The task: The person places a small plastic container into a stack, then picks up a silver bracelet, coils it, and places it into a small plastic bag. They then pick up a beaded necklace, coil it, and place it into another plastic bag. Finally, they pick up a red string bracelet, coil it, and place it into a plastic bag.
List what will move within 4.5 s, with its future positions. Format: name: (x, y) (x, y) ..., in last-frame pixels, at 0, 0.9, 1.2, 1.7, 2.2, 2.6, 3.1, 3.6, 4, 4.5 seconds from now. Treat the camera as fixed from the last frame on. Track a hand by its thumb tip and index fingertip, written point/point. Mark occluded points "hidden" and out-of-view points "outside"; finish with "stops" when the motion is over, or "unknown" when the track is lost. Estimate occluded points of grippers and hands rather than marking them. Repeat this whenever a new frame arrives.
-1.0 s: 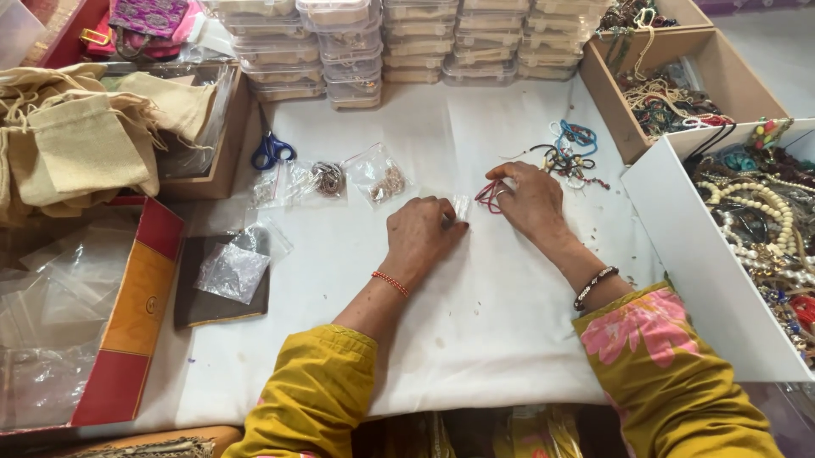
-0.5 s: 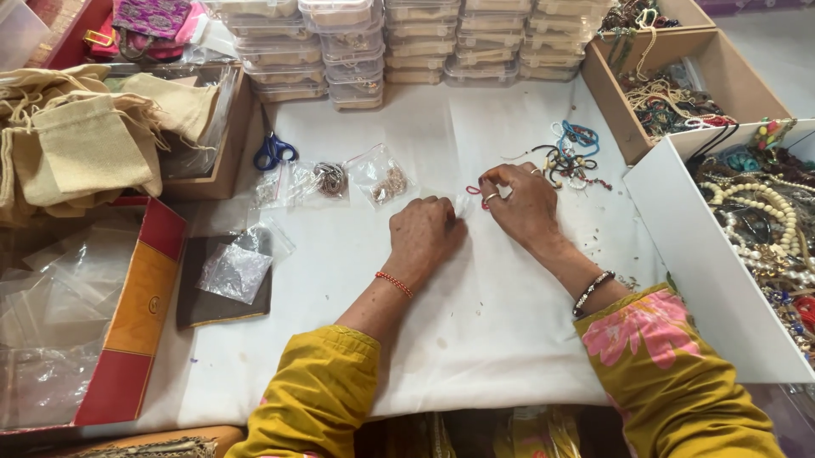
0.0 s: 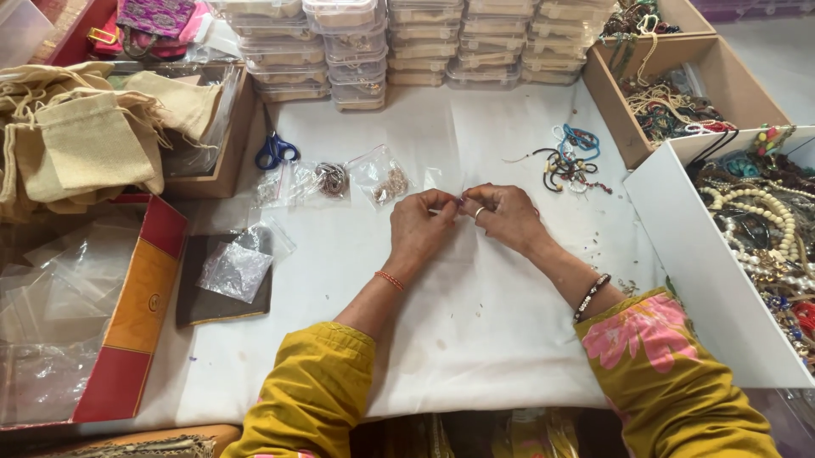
red string bracelet: (494, 197) (512, 201) (509, 201) (503, 201) (498, 201) (458, 209) (457, 210) (465, 210) (449, 209) (446, 208)
small clear plastic bag: (448, 195) (448, 194) (436, 178) (437, 181) (437, 188) (447, 210) (443, 191) (448, 190) (445, 200) (443, 196)
left hand: (451, 204)/(454, 204) (445, 202)/(437, 200) (435, 195)/(433, 190) (433, 195)/(432, 190) (430, 201)/(433, 197) (448, 215)/(454, 201) (451, 213)/(454, 196) (461, 217)/(459, 196) (450, 212)/(448, 196) (446, 212)/(448, 195)
right hand: (466, 204)/(466, 201) (463, 207)/(462, 204) (469, 198)/(468, 195) (502, 228)/(466, 208) (517, 217)/(506, 211) (462, 204)/(458, 193) (458, 206)/(462, 190) (465, 211)/(465, 193) (454, 208)/(459, 197) (454, 211)/(450, 200)

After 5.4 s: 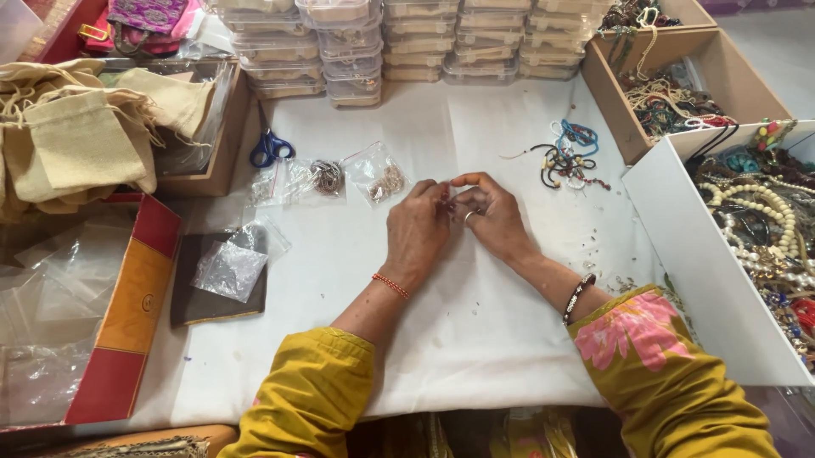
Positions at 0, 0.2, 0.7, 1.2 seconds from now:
small clear plastic bag: (450, 198) (456, 196) (455, 194) (458, 183)
right hand: (456, 213)/(451, 184) (456, 207)/(456, 183) (453, 206)/(458, 181) (468, 197)/(474, 173)

